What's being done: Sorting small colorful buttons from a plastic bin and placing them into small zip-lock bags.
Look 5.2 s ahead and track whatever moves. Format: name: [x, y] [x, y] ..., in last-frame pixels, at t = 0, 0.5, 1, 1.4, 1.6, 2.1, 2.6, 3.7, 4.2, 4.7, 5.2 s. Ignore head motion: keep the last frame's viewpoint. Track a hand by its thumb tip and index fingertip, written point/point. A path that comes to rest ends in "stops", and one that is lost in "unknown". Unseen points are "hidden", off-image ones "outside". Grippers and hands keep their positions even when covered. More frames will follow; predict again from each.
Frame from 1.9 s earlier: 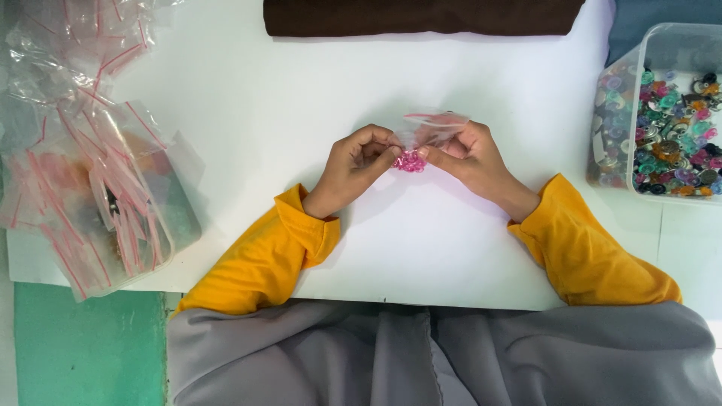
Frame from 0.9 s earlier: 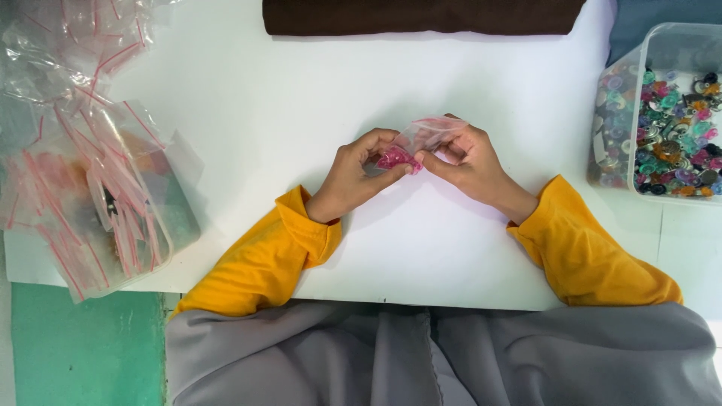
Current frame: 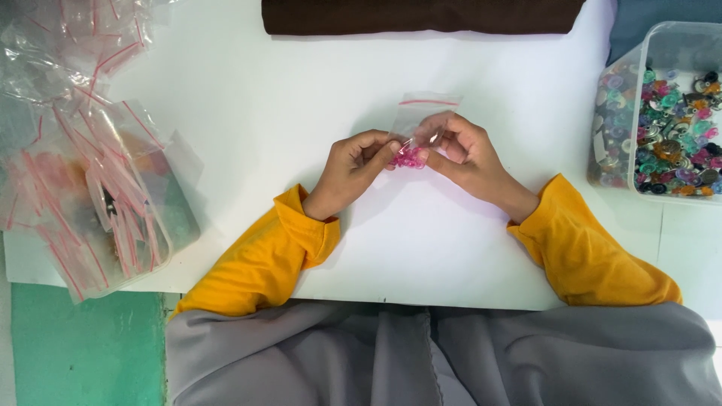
zip-lock bag of pink buttons: [419, 133] [421, 135] [425, 125] [422, 122] [425, 127] [424, 129] [420, 130] [409, 166] [412, 175] [420, 179] [416, 180]
left hand: [396, 146]/[404, 145] [408, 164]/[406, 149] [406, 159]/[406, 152] [404, 155]/[406, 138] [405, 159]/[406, 140] [404, 159]/[405, 140] [401, 153]/[405, 142] [387, 141]/[384, 147] [400, 157]/[400, 151] [402, 157]/[395, 161] [403, 159]/[394, 165]
right hand: [419, 154]/[420, 135] [419, 155]/[422, 139] [417, 151]/[420, 138] [425, 139]/[418, 134] [425, 143]/[422, 133] [429, 140]/[426, 129] [429, 143]/[426, 131] [426, 140]/[433, 150] [417, 151]/[418, 149] [413, 156]/[413, 150] [419, 146]/[418, 149]

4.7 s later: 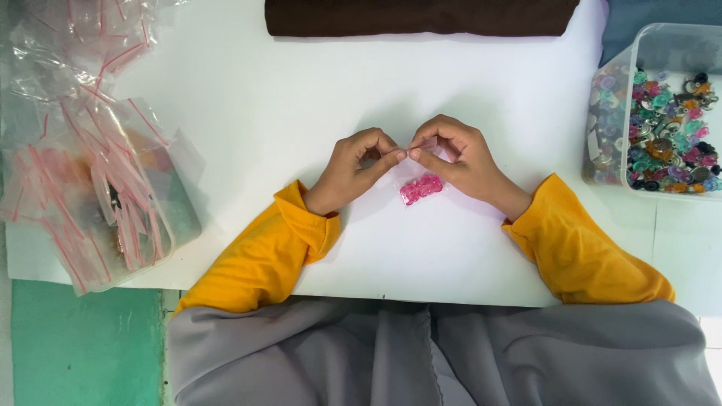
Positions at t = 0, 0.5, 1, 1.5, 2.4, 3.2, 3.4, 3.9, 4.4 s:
zip-lock bag of pink buttons: [419, 176] [414, 177] [412, 179] [403, 194] [123, 190] [226, 113] [219, 135] [197, 192] [213, 194]
clear tub of filled zip-lock bags: [106, 195] [106, 195] [106, 195] [106, 195] [113, 195] [202, 188] [200, 191] [197, 193] [169, 182]
left hand: [401, 155]/[394, 159] [402, 157]/[392, 162] [402, 159]/[397, 163] [391, 191]/[386, 181] [171, 240]/[127, 233] [241, 301]/[189, 238] [228, 297]/[162, 227] [236, 280]/[135, 199] [239, 314]/[167, 251]
right hand: [412, 154]/[411, 148] [417, 145]/[417, 147] [411, 162]/[413, 153] [401, 186]/[398, 174] [94, 203]/[86, 196] [200, 115]/[202, 103] [202, 137]/[200, 126] [182, 175]/[166, 187] [232, 172]/[192, 192]

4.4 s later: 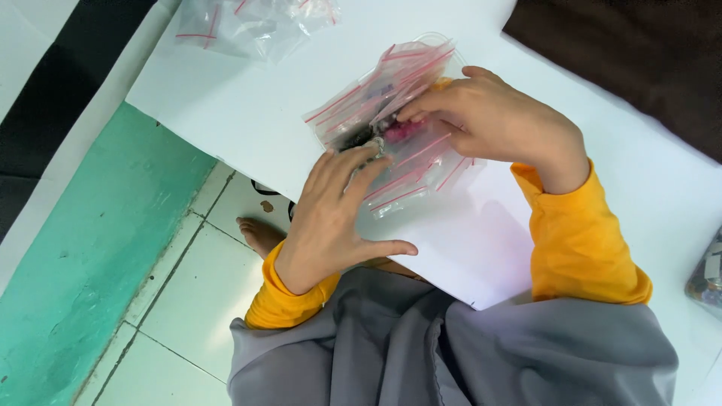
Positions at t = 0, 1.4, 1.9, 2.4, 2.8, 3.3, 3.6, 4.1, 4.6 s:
zip-lock bag of pink buttons: [413, 134] [377, 103] [377, 103] hidden hidden hidden hidden hidden hidden
left hand: [419, 252]/[390, 162] [488, 208]/[484, 177] [511, 187]/[514, 157] [644, 253]/[688, 229] outside [676, 285]/outside [717, 263]/outside outside outside
right hand: [459, 126]/[402, 123] [507, 106]/[484, 103] [528, 190]/[528, 169] [655, 281]/[662, 253] outside [717, 305]/outside outside outside outside

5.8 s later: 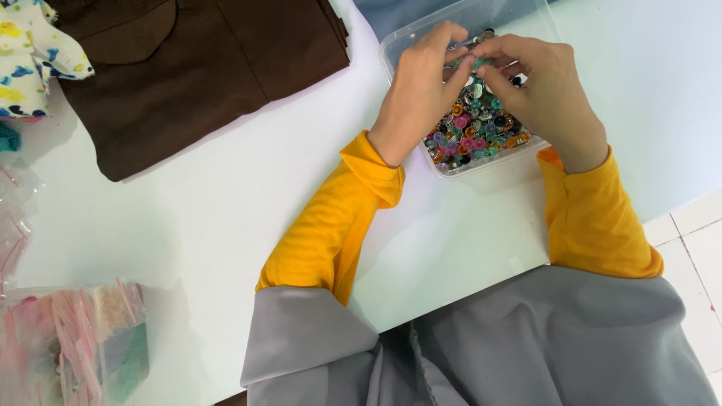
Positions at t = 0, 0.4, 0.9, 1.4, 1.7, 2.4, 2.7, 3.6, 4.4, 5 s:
teal button: hidden hidden [386, 97] [351, 118] [333, 129] [298, 151] [304, 156] [311, 158] stops
teal button: [478, 64] hidden hidden hidden hidden [351, 128] [353, 125] [331, 142] stops
left hand: [468, 62]/[466, 45] [476, 70]/[462, 76] [391, 102]/[378, 111] [303, 164]/[302, 156] [307, 162]/[307, 156] [302, 160]/[292, 149] [306, 163]/[300, 156] [300, 165]/[288, 145] [449, 107]/[447, 99] [440, 112]/[448, 98]
right hand: [483, 68]/[474, 56] [476, 68]/[472, 57] [518, 89]/[511, 98] [347, 219]/[341, 211] [321, 151]/[314, 141] [327, 152]/[322, 141] [333, 147]/[329, 141] [328, 190]/[314, 174] [507, 90]/[486, 86] [503, 95]/[486, 95]

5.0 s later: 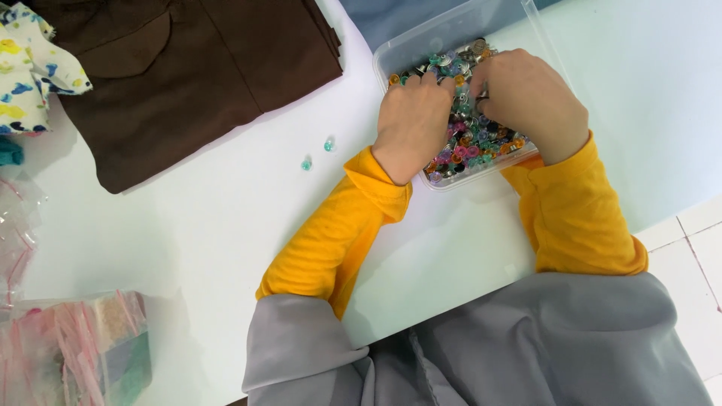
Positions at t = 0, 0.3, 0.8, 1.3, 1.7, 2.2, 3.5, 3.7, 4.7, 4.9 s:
teal button: hidden hidden hidden hidden [452, 63] [302, 156] hidden hidden hidden hidden
teal button: hidden hidden hidden hidden [473, 10] hidden hidden [298, 169] [328, 148] [328, 144]
left hand: [432, 117]/[439, 104] [441, 126]/[441, 111] [440, 118]/[434, 110] [426, 98]/[441, 91] [458, 71]/[456, 56] [299, 160]/[301, 151] [251, 199]/[244, 186] [260, 200]/[246, 180] [250, 197]/[243, 181] [251, 196]/[251, 186]
right hand: [495, 99]/[477, 99] [495, 94]/[477, 81] [486, 106]/[464, 105] [486, 100]/[467, 90] [476, 18]/[479, 24] [346, 257]/[331, 262] [279, 185]/[264, 173] [292, 178]/[279, 168] [323, 157]/[304, 151] [323, 154]/[304, 150]

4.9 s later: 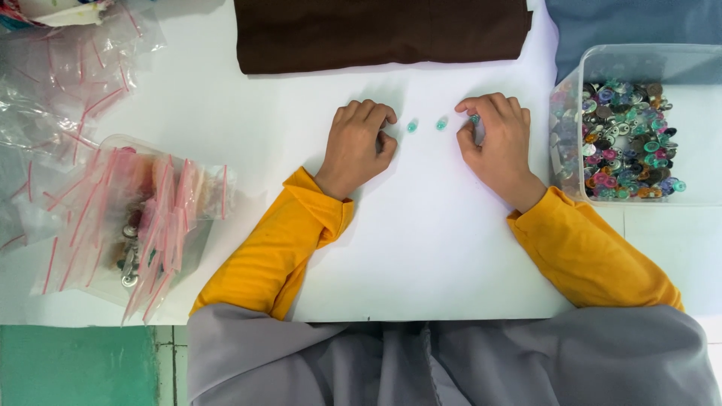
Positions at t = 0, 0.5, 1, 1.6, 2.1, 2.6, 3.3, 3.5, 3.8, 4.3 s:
left hand: [384, 135]/[392, 125] [401, 138]/[400, 124] [403, 130]/[399, 119] [623, 180]/[651, 154] [573, 142]/[594, 110] [600, 124]/[612, 115] [597, 123]/[611, 127] [603, 119]/[623, 122] [598, 118]/[599, 134] [646, 111]/[649, 100]
right hand: [471, 125]/[459, 114] [444, 131]/[446, 113] [443, 131]/[448, 116] [648, 128]/[655, 99] [645, 157]/[647, 107] [658, 125]/[646, 115] [634, 160]/[641, 135] [644, 148]/[640, 135] [652, 140]/[644, 127] [715, 104]/[711, 84]

